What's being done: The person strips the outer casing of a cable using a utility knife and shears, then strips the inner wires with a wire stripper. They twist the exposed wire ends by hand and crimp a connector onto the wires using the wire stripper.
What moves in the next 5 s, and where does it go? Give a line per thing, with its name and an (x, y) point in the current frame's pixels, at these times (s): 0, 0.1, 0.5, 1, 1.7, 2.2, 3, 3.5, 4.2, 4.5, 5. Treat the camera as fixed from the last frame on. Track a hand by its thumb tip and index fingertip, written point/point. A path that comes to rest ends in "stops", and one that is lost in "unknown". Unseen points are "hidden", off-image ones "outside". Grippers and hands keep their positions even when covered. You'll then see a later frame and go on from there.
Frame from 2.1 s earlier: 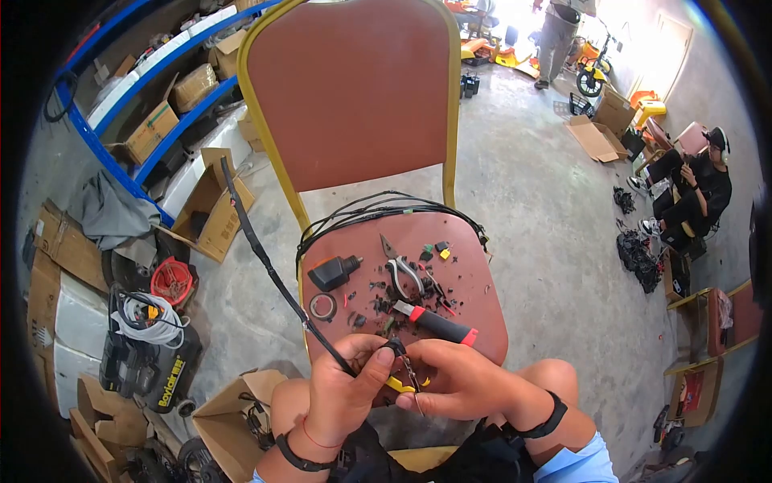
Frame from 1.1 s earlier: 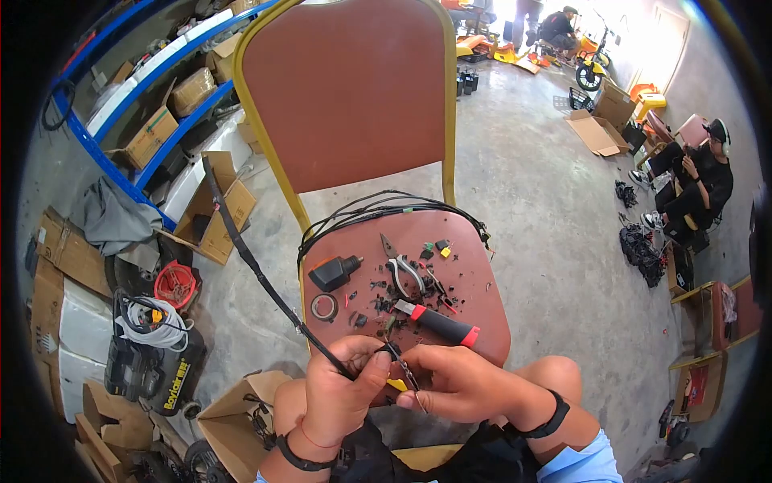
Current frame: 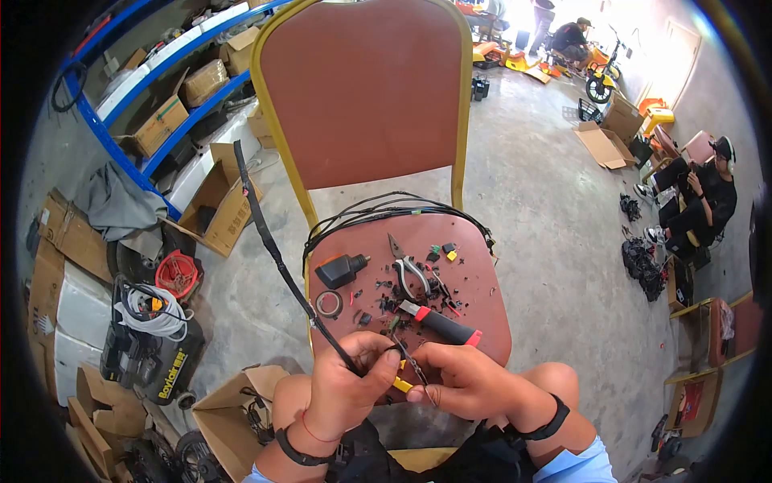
black sheathed cable: (314, 319) (314, 318) (319, 317) (338, 314) (354, 313) (350, 307) (333, 293) (344, 297) stops
small silver scissors: (415, 368) (415, 367) (422, 369) (456, 322) (451, 325) (447, 328) (403, 366) stops
left hand: (394, 354)/(394, 347) (395, 353)/(395, 346) (397, 354)/(396, 347) (411, 361)/(402, 343) (413, 362)/(403, 338) (400, 348)/(397, 335) (375, 332)/(378, 330) (385, 346)/(386, 346) (385, 346)/(381, 347) stops
right hand: (413, 399)/(415, 375) (411, 399)/(414, 376) (417, 396)/(420, 374) (437, 347)/(428, 326) (425, 342)/(427, 325) (417, 343)/(422, 326) (392, 392)/(392, 361) (393, 397)/(396, 366) stops

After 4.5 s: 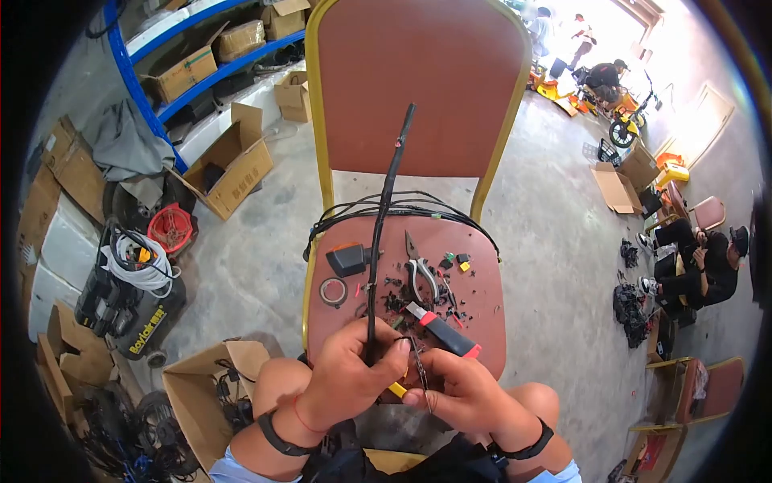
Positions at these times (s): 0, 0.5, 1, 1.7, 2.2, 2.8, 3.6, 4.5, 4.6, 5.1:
small silver scissors: (421, 369) (417, 371) (419, 372) (416, 368) (418, 369) (416, 369) (417, 366) (464, 320) (460, 329) (465, 328)
left hand: (409, 348)/(402, 348) (403, 348)/(397, 348) (405, 350)/(398, 351) (405, 347)/(397, 348) (406, 350)/(399, 351) (405, 351)/(398, 352) (406, 352)/(399, 353) (410, 342)/(410, 335) (414, 342)/(410, 332) (420, 350)/(419, 338)
right hand: (407, 397)/(410, 371) (406, 400)/(404, 372) (406, 401)/(403, 373) (406, 399)/(406, 370) (405, 399)/(408, 372) (404, 400)/(406, 373) (406, 400)/(405, 372) (444, 340)/(438, 320) (440, 351)/(434, 323) (441, 348)/(437, 324)

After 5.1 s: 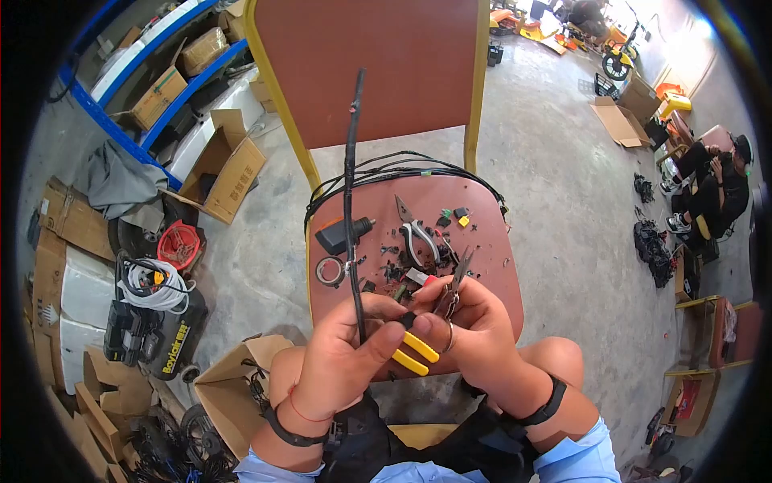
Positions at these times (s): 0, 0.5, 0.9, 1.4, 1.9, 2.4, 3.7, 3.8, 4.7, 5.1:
black sheathed cable: (352, 266) (356, 275) (361, 281) (351, 267) (352, 291) (297, 369) (423, 354) (419, 343) (423, 306) (414, 300)
small silver scissors: (451, 293) (448, 292) (451, 296) (481, 250) (482, 267) (495, 280) (486, 317) (491, 307) (506, 281) (485, 276)
left hand: (399, 325)/(399, 312) (407, 335)/(401, 291) (410, 341)/(408, 305) (388, 319)/(396, 301) (371, 334)/(406, 329) (324, 405)/(373, 403) (420, 390)/(436, 381) (420, 378)/(434, 370) (424, 325)/(422, 315) (413, 335)/(413, 330)
right hand: (424, 320)/(420, 293) (425, 318)/(421, 294) (427, 322)/(423, 296) (475, 270)/(479, 253) (490, 285)/(492, 278) (480, 318)/(489, 296) (457, 351)/(456, 319) (463, 336)/(459, 303) (501, 292)/(510, 279) (459, 306)/(464, 280)

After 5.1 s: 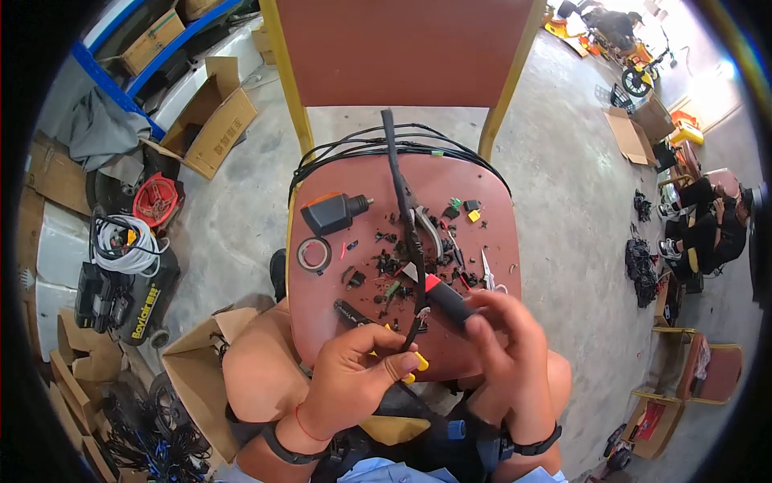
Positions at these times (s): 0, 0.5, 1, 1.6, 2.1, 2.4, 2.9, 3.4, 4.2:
black sheathed cable: (420, 316) (442, 339) (449, 347) (444, 353) (448, 350) (455, 341) stops
left hand: (414, 359)/(414, 350) (438, 372)/(442, 367) (450, 375)/(452, 365) (445, 374)/(448, 360) (446, 371)/(448, 356) (452, 369)/(451, 362) (451, 375)/(449, 367) (450, 378)/(454, 370) (438, 385)/(434, 375)
right hand: (469, 326)/(478, 295) (442, 363)/(445, 342) (453, 367)/(458, 346) (449, 377)/(457, 352) (452, 367)/(459, 348) (456, 357)/(459, 342) (459, 355)/(457, 339) (471, 351)/(471, 334) (470, 355)/(476, 338)

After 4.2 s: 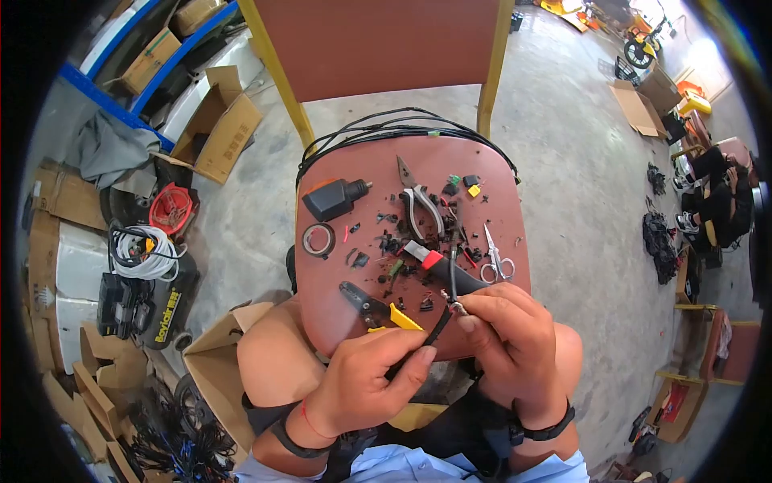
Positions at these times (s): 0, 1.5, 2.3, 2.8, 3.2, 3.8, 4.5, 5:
black sheathed cable: (451, 307) (463, 310) (455, 312) (440, 323) (427, 325) (419, 334) (403, 343) (420, 340)
left hand: (431, 357)/(428, 346) (443, 364)/(440, 349) (425, 361)/(441, 357) (377, 348)/(424, 382) (413, 367)/(410, 358) (403, 365)/(397, 344) (403, 370)/(397, 348) (402, 366)/(401, 342)
right hand: (463, 324)/(466, 305) (467, 316)/(463, 304) (474, 324)/(465, 309) (456, 319)/(466, 289) (454, 335)/(457, 310) (439, 340)/(425, 313) (401, 362)/(399, 323) (427, 348)/(426, 321)

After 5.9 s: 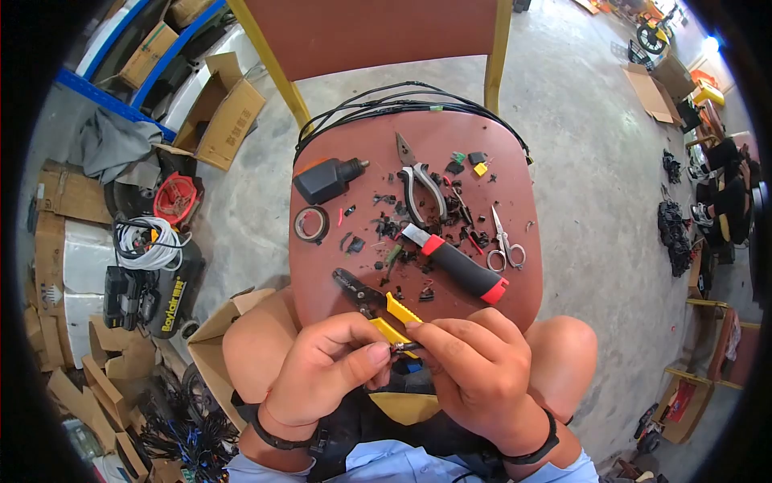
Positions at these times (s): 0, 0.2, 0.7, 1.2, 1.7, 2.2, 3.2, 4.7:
black sheathed cable: (399, 348) (398, 350) (390, 351) (378, 346) (351, 350) (406, 323) (411, 336) (327, 327)
left hand: (377, 348)/(387, 349) (377, 339)/(390, 348) (381, 326)/(398, 333) (346, 302)/(365, 307) (325, 292)/(343, 297) (368, 330)/(373, 279) (385, 344)/(389, 324) (309, 337)/(320, 325)
right hand: (431, 347)/(422, 327) (439, 355)/(420, 329) (425, 380)/(404, 357) (412, 371)/(403, 359) (388, 396)/(376, 375) (438, 342)/(440, 324) (450, 343)/(426, 336) (449, 305)/(465, 282)

